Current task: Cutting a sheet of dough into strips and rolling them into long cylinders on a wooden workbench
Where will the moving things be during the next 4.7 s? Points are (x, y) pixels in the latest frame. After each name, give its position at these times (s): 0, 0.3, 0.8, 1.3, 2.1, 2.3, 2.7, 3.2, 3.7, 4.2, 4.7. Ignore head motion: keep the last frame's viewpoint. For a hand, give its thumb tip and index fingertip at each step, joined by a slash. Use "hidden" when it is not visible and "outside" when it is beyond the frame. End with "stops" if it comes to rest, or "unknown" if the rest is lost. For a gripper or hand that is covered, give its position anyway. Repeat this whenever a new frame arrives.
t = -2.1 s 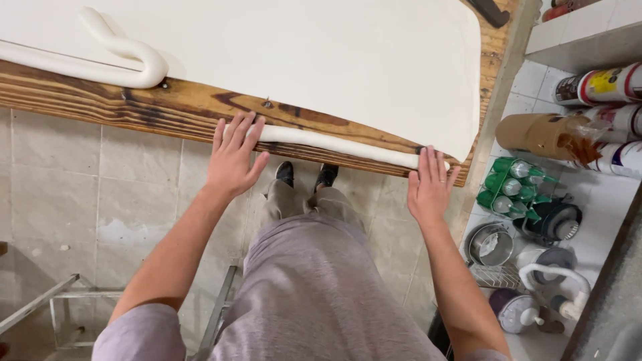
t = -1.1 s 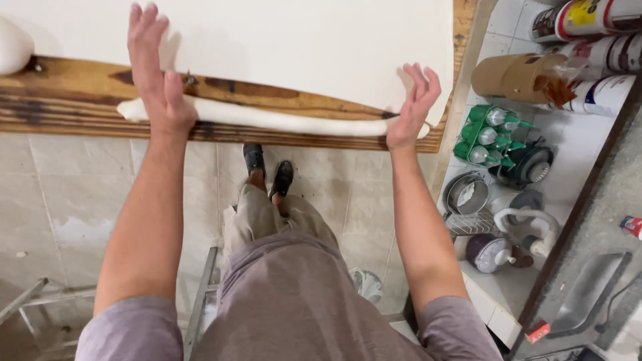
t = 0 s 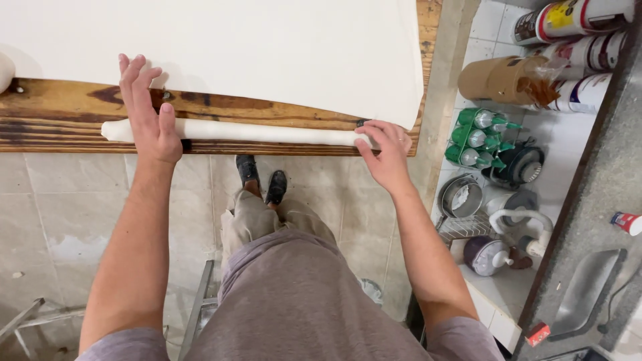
long white dough roll: (256, 133) (253, 132) (246, 131) (255, 136) (267, 119) (268, 131) (270, 130) (264, 116) (264, 124) (263, 127) (262, 116)
large white dough sheet: (221, 45) (224, 44) (210, 37) stops
left hand: (164, 103)/(164, 73) (163, 103)/(165, 73) (152, 103)/(156, 71) (149, 106)/(153, 76) (129, 82)/(95, 31) (152, 105)/(134, 64) (138, 102)/(99, 59) (123, 85)/(94, 36) (124, 92)/(62, 34) (135, 112)/(97, 71) (110, 82)/(65, 40)
right hand: (362, 136)/(359, 132) (399, 117)/(418, 111) (437, 84)/(434, 75) (382, 108)/(392, 86) (381, 87)/(411, 61) (390, 110)/(397, 86) (384, 114)/(402, 89) (400, 90)/(421, 67) (388, 110)/(424, 78) (397, 115)/(409, 91) (402, 83)/(429, 61)

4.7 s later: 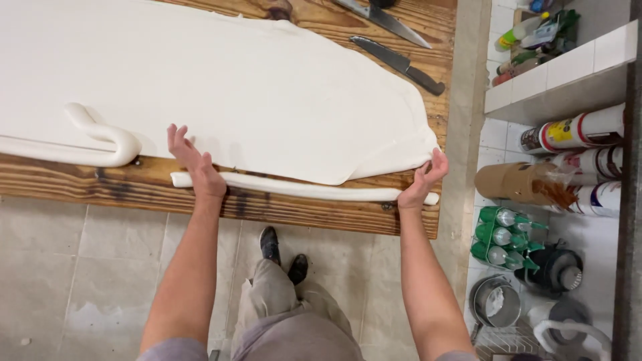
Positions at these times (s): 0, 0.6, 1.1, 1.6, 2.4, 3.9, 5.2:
long white dough roll: (305, 190) (307, 207) (308, 197) (309, 184) (305, 184) (305, 184) (322, 211)
left hand: (208, 155)/(187, 129) (211, 160)/(193, 138) (223, 168)/(206, 148) (215, 159)/(205, 142) (202, 194)/(200, 181) (37, 68)/(45, 47) (266, 209)/(256, 187)
right hand: (419, 171)/(441, 156) (418, 180)/(436, 171) (414, 190)/(424, 178) (422, 186)/(424, 174) (418, 226)/(430, 221) (348, 222)/(344, 212) (364, 213)/(356, 194)

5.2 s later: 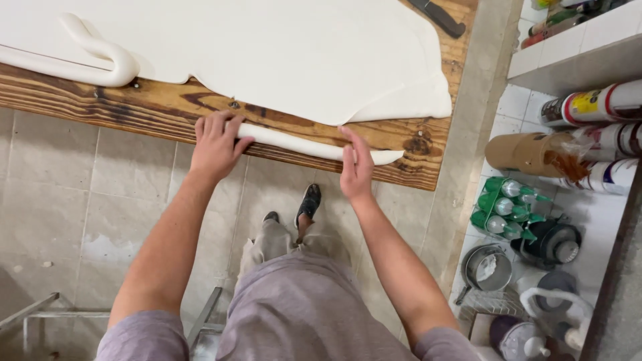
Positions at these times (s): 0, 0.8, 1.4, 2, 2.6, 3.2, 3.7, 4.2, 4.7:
long white dough roll: (311, 148) (295, 146) (298, 150) (289, 138) (284, 136) (289, 147) (292, 134) (286, 129) (285, 144)
left hand: (254, 141)/(244, 118) (218, 128)/(215, 107) (192, 106)/(192, 94) (184, 110)/(184, 96) (197, 108)/(190, 88) (189, 106)/(187, 90) (190, 110)/(185, 92) (190, 106)/(187, 86) (186, 108)/(184, 86)
right hand: (350, 148)/(344, 129) (370, 162)/(376, 142) (322, 112)/(299, 106) (294, 106)/(300, 88) (280, 116)/(300, 91) (292, 129)/(300, 107) (285, 108)/(300, 81) (272, 106)/(298, 74) (271, 126)/(296, 95)

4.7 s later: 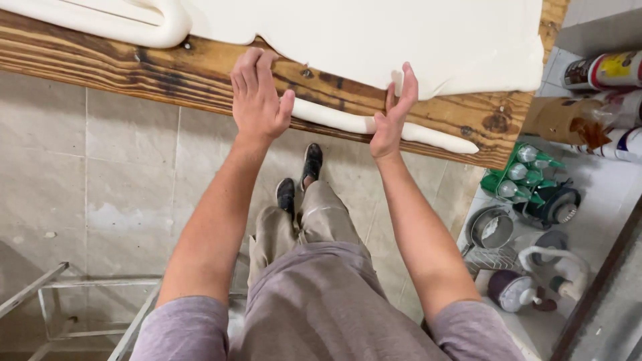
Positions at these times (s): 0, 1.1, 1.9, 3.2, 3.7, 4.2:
long white dough roll: (376, 125) (330, 93) (321, 79) stops
short white dough roll: hidden (461, 97) (456, 99) (491, 115) (487, 112) (484, 109)
left hand: (290, 89)/(276, 56) (305, 82)/(298, 48) (413, 120)/(413, 89) (496, 130)/(502, 85) (509, 126)/(512, 77) (508, 107)/(513, 65)
right hand: (377, 109)/(409, 70) (350, 99)/(356, 61) (468, 118)/(486, 95) (490, 120)/(508, 87) (479, 113)/(501, 78) (484, 108)/(513, 75)

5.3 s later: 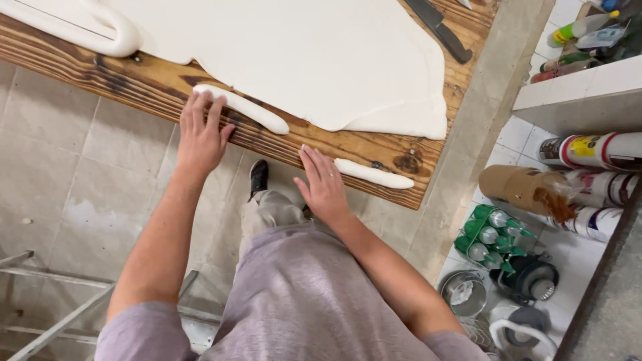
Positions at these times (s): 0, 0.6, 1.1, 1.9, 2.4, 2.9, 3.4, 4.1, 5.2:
long white dough roll: (243, 106) (248, 111) (256, 145) outside outside outside outside stops
short white dough roll: (374, 174) (374, 174) (374, 174) (374, 174) (374, 174) (374, 174) (374, 174) (374, 174) outside
left hand: (240, 126)/(227, 99) (235, 109)/(240, 75) (224, 138)/(217, 111) outside outside outside outside outside outside
right hand: (295, 175)/(301, 150) (235, 117)/(245, 87) (255, 147)/(261, 127) outside outside outside outside (387, 184)/(395, 209) outside

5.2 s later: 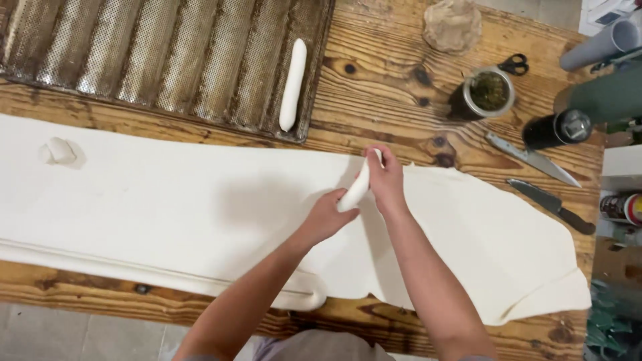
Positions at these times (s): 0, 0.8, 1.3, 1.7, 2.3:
short white dough roll: (359, 183) (296, 16) (297, 14) (299, 12) (293, 20)
left hand: (362, 213)/(355, 199) outside/(282, 11) unknown

